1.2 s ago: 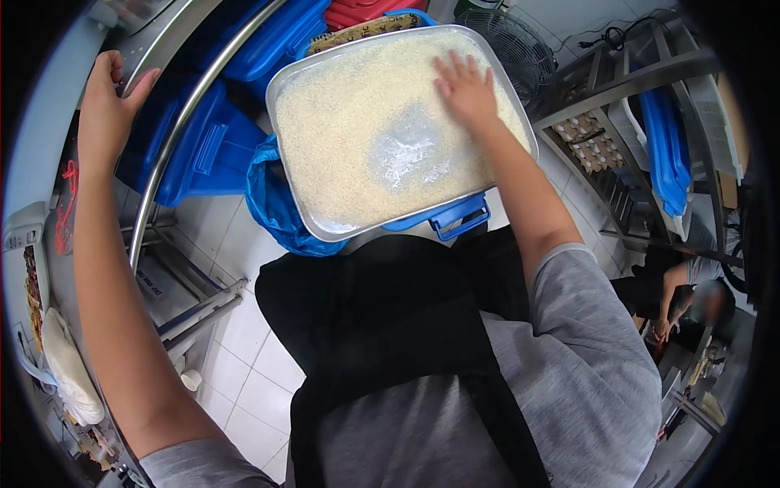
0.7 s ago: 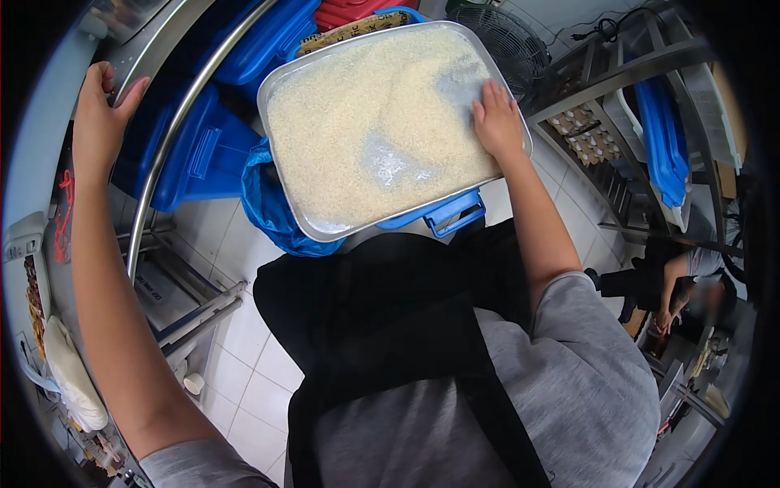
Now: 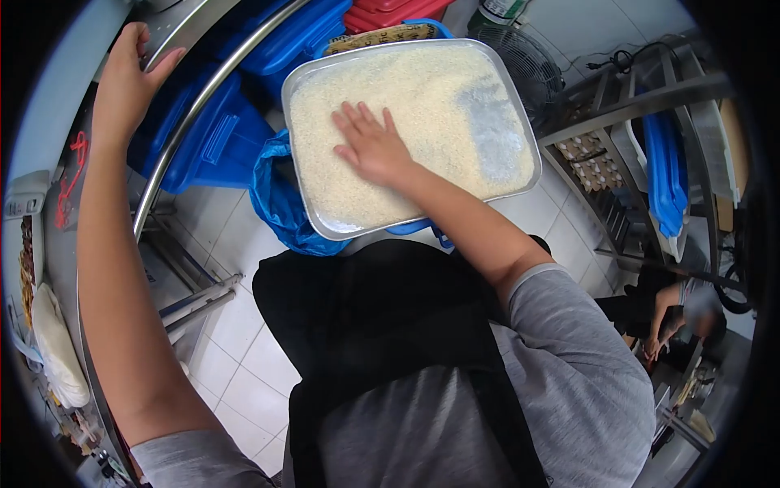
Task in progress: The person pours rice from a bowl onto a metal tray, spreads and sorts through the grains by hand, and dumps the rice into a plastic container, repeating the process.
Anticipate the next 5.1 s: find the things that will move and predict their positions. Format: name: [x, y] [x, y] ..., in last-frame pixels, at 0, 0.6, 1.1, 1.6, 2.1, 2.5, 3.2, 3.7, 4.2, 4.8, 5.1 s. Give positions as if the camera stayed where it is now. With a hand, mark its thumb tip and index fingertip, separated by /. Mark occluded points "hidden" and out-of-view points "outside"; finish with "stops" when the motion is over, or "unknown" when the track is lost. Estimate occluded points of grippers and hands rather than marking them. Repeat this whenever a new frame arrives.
rectangular metal tray: [408, 132] [408, 132] [408, 132] [415, 130] [377, 159] [381, 165] [411, 74] [459, 97] [623, 58] [416, 101] [409, 105]
left hand: [180, 44]/[146, 36] [177, 48]/[146, 41] [177, 48]/[144, 38] [311, 196]/[305, 191] [255, 242]/[271, 228] [287, 250]/[296, 233] [349, 236]/[312, 212] [315, 249]/[282, 230] [303, 250]/[275, 233] [295, 246]/[271, 232] [297, 208]/[293, 202]
right hand: [338, 149]/[338, 114] [379, 124]/[384, 94] [441, 128]/[440, 101] [535, 153]/[546, 139] [500, 184]/[508, 168] [376, 268]/[363, 238] [442, 185]/[440, 165] [481, 149]/[479, 150] [645, 183]/[657, 167] [391, 191]/[369, 173] [452, 183]/[448, 151]

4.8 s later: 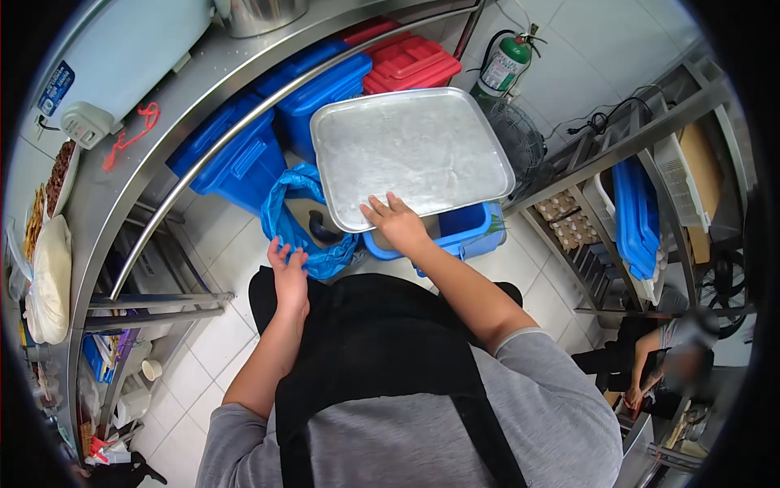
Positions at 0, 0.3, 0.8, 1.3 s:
rectangular metal tray: [408, 154] [403, 157] [392, 150] [392, 150]
left hand: [298, 248]/[279, 237] [301, 228]/[298, 225] [332, 228]/[336, 235] [330, 216]/[323, 213]
right hand: [380, 222]/[365, 204] [431, 223]/[430, 195] [445, 213]/[437, 197] [446, 220]/[435, 202]

